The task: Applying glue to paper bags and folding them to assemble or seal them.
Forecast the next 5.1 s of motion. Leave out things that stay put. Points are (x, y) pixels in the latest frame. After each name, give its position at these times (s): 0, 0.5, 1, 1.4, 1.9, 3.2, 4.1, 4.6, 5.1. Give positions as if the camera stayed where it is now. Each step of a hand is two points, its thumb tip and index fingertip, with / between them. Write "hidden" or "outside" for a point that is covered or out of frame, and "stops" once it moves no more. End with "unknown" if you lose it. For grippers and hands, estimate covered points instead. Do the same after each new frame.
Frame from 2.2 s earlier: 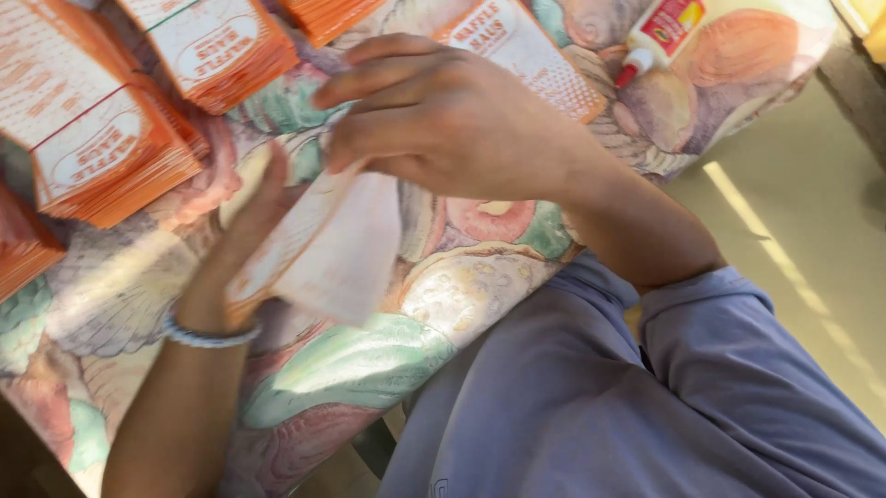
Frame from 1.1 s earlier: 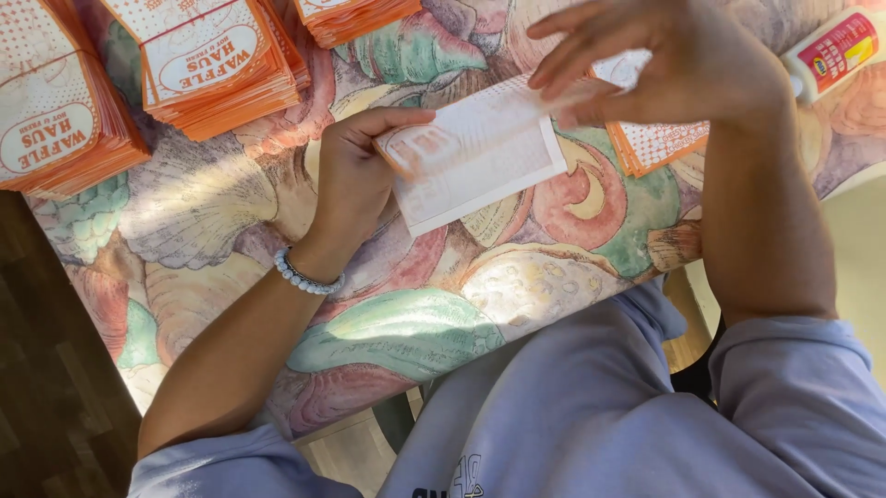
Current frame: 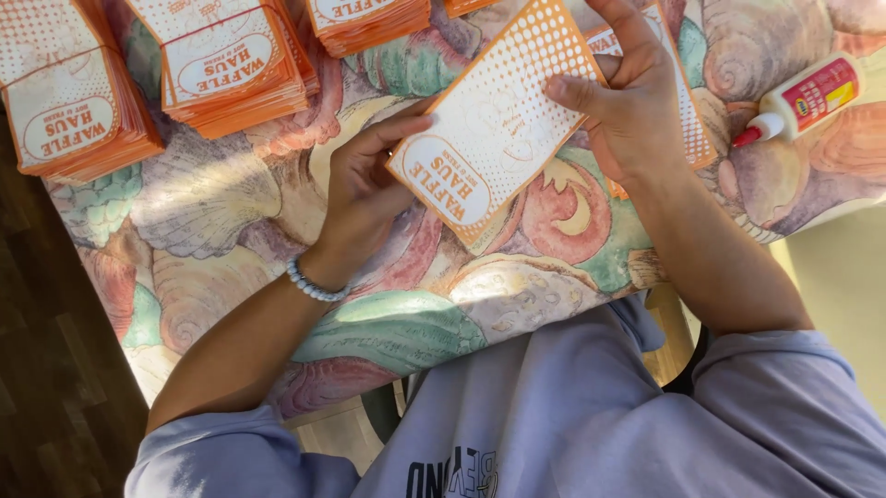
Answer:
orange and white Waffle Haus paper bag: (498, 118) (592, 129) (598, 151) (602, 173) (584, 182) (632, 164) (587, 191) (506, 214) (502, 209)
left hand: (434, 180)/(428, 122) (574, 110)/(569, 100) (561, 122)/(559, 97) (567, 132)/(568, 114) (584, 151)/(583, 138) (565, 101)/(557, 98) (514, 146)/(503, 155) (474, 297)/(480, 216) (468, 305)/(463, 222)
right hand: (547, 88)/outside (618, 131)/outside (668, 114)/(694, 99) (679, 147)/(711, 121) (596, 125)/(605, 142) (717, 153)/outside (682, 135)/(789, 70) (524, 170)/(502, 166) (531, 157)/(508, 153)

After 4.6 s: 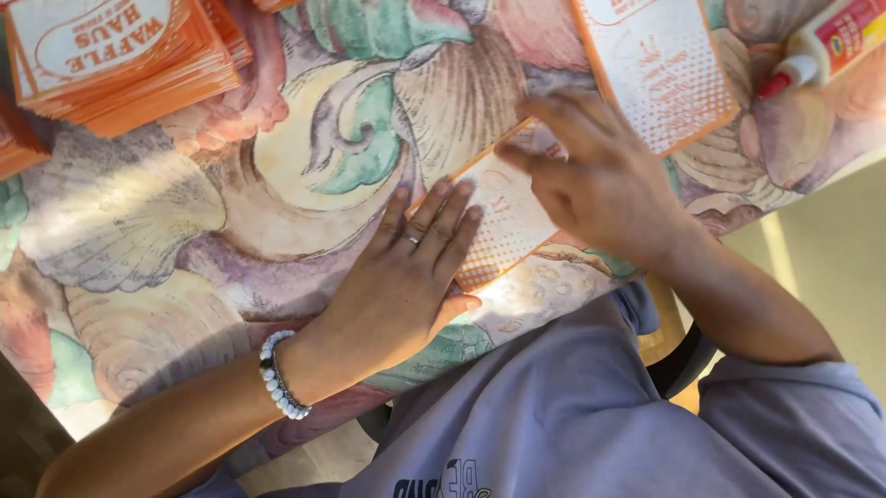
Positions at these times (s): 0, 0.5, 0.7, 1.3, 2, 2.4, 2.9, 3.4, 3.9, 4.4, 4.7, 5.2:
orange and white Waffle Haus paper bag: (509, 208) (503, 201) (510, 196) (512, 194) (512, 190) (509, 189) (556, 245) (582, 315) (556, 256) (584, 223) stops
left hand: (479, 305)/(477, 211) (473, 316)/(459, 222) (471, 320)/(458, 224) (470, 320)/(453, 226) (470, 325)/(453, 227) (477, 324)/(451, 233) (495, 221)/(516, 159) (585, 221)/(572, 218) (574, 164)/(578, 155) (539, 226)/(560, 195) (539, 226)/(554, 195) (538, 227)/(562, 205)
right hand: (529, 154)/(501, 151) (532, 134)/(504, 131) (574, 102)/(542, 104) (548, 78)/(522, 85) (563, 79)/(532, 85) (554, 140)/(576, 50) (614, 188)/(608, 150) (599, 242)/(629, 245) (599, 233)/(634, 102) (638, 211)/(712, 96) (637, 203)/(701, 111) (662, 185)/(711, 110)

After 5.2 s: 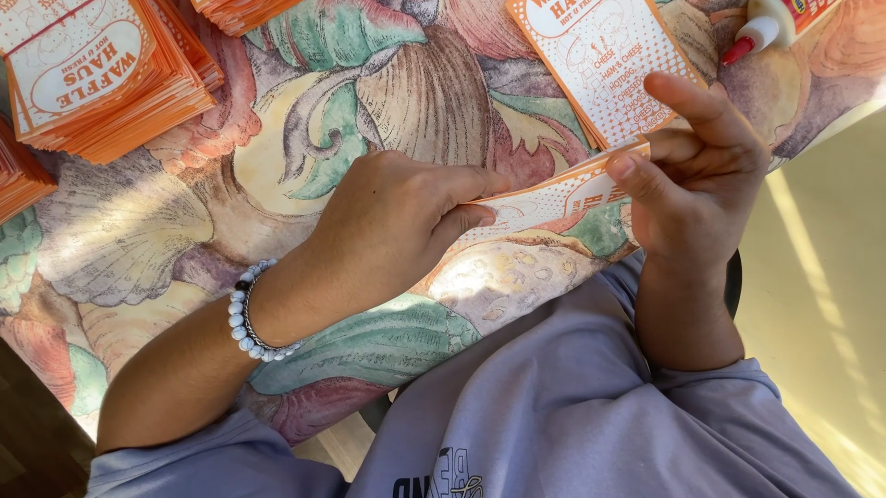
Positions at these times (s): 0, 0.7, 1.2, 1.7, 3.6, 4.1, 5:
orange and white Waffle Haus paper bag: (540, 202) (537, 208) (636, 63) outside hidden outside hidden
left hand: (492, 208)/(515, 185) (486, 213)/(511, 192) (566, 99)/(561, 108) (562, 50)/outside (560, 32)/outside (559, 58)/outside (548, 85)/(584, 42)
right hand: (617, 158)/(658, 79) (619, 148)/(658, 88) (626, 188)/(700, 75) outside unknown

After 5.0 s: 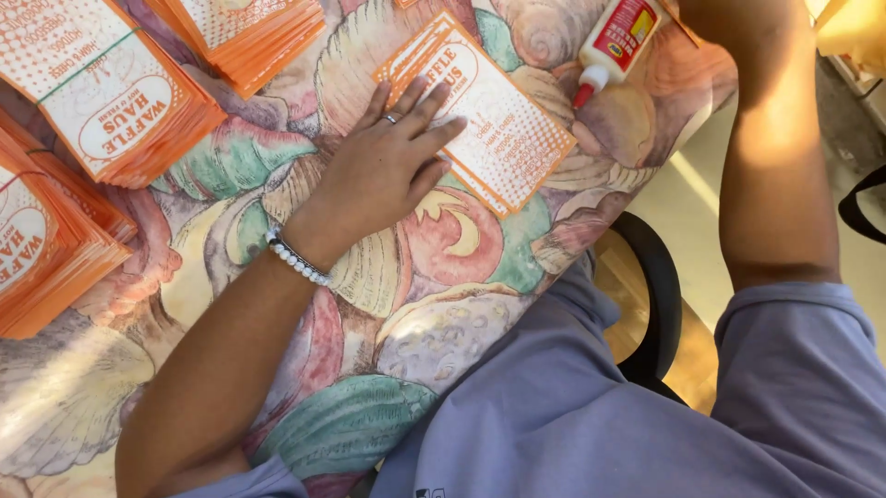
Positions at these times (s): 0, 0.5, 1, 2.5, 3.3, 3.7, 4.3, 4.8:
orange and white Waffle Haus paper bag: (480, 118) (480, 118) (480, 118) (487, 127) (466, 171) (465, 175) (475, 177) (474, 180)
white glue bottle with red nozzle: (622, 35) (622, 35) (622, 35) (622, 35) (622, 35) (628, 73) (566, 244) (577, 237)
left hand: (446, 160)/(465, 119) (454, 156)/(474, 114) (453, 158)/(473, 119) (465, 132)/(444, 65) (460, 224)/(447, 182) (464, 231)/(486, 180) (456, 273)/(491, 217) (452, 273)/(493, 217)

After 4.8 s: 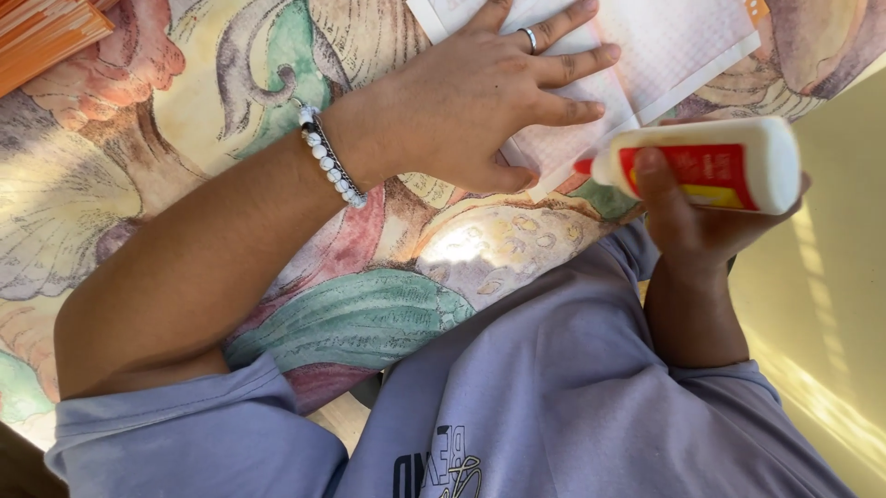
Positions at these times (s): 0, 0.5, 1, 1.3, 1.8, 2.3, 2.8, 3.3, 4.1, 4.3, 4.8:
orange and white Waffle Haus paper bag: (588, 55) (597, 56) (597, 60) (597, 59) (597, 57) (599, 55) (598, 52) (589, 50) (485, 96) (475, 97) (438, 108)
white glue bottle with red nozzle: (699, 167) (730, 151) (741, 165) (690, 193) (762, 151) (777, 145) (759, 151) (791, 119) (874, 141) (864, 155) (684, 193)
left hand: (524, 176)/(602, 113) (527, 174)/(604, 112) (526, 177)/(601, 113) (529, 181)/(599, 115) (530, 178)/(602, 113) (529, 181)/(602, 112) (536, 178)/(607, 107) (528, 178)/(605, 108) (556, 159)/(613, 115) (555, 182)/(611, 98) (505, 216)/(552, 154)
right hand: (651, 152)/(764, 156) (681, 138)/(800, 149) (703, 138)/(807, 145) (642, 163)/(676, 153) (730, 124)/(824, 142) (754, 118)/(854, 136) (725, 129)/(797, 127) (766, 98)/(840, 109) outside (885, 137)/outside (653, 176)/(676, 158)

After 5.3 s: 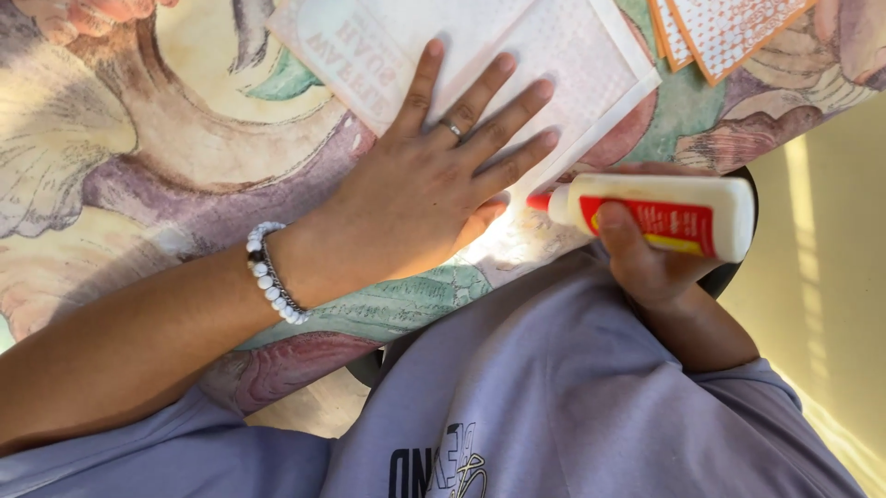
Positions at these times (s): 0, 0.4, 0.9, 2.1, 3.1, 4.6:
orange and white Waffle Haus paper bag: (464, 76) (464, 70) (466, 72) (468, 69) (469, 69) (506, 74)
white glue bottle with red nozzle: (653, 214) (654, 215) (613, 250) (736, 151) (820, 86) (797, 62)
left hand: (501, 211)/(560, 134) (502, 208)/(560, 133) (509, 201)/(562, 134) (503, 215)/(563, 135) (508, 209)/(570, 130) (488, 201)/(559, 173)
right hand: (610, 204)/(645, 176) (621, 204)/(662, 174) (563, 253)/(565, 223) (704, 126)/(779, 112) (796, 57)/outside (765, 64)/outside

